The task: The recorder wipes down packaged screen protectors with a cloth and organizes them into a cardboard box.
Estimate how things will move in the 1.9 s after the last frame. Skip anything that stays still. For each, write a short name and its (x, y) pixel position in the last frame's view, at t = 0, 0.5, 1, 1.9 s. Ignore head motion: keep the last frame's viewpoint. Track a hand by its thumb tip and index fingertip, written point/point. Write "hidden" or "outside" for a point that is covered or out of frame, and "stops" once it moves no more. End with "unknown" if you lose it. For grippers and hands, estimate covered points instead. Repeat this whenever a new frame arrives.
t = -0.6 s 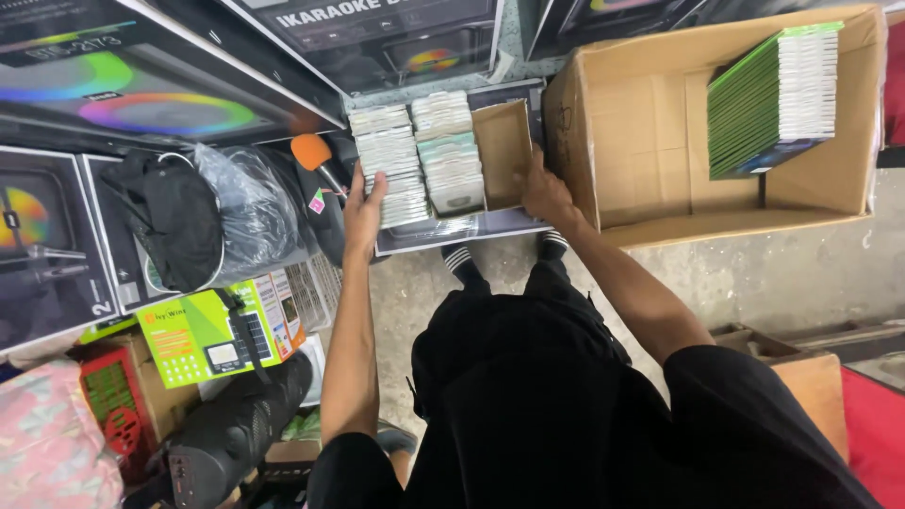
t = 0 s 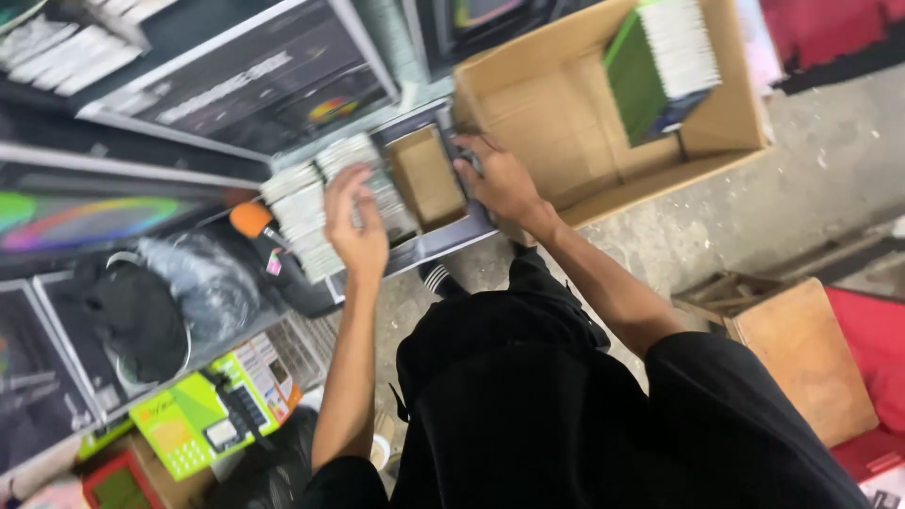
stack of green-and-white packaged screen protectors: (662, 68) (662, 68) (652, 68) (641, 78)
small dark grey cloth: (468, 160) (690, 100) (693, 98) (698, 94)
left hand: (361, 189)/(365, 172) (604, 106)/(614, 85) (666, 51)/(631, 16) (677, 92)/(624, 28)
right hand: (459, 166)/(460, 138) (682, 112)/(691, 77) (723, 115)/(765, 43) (678, 112)/(724, 29)

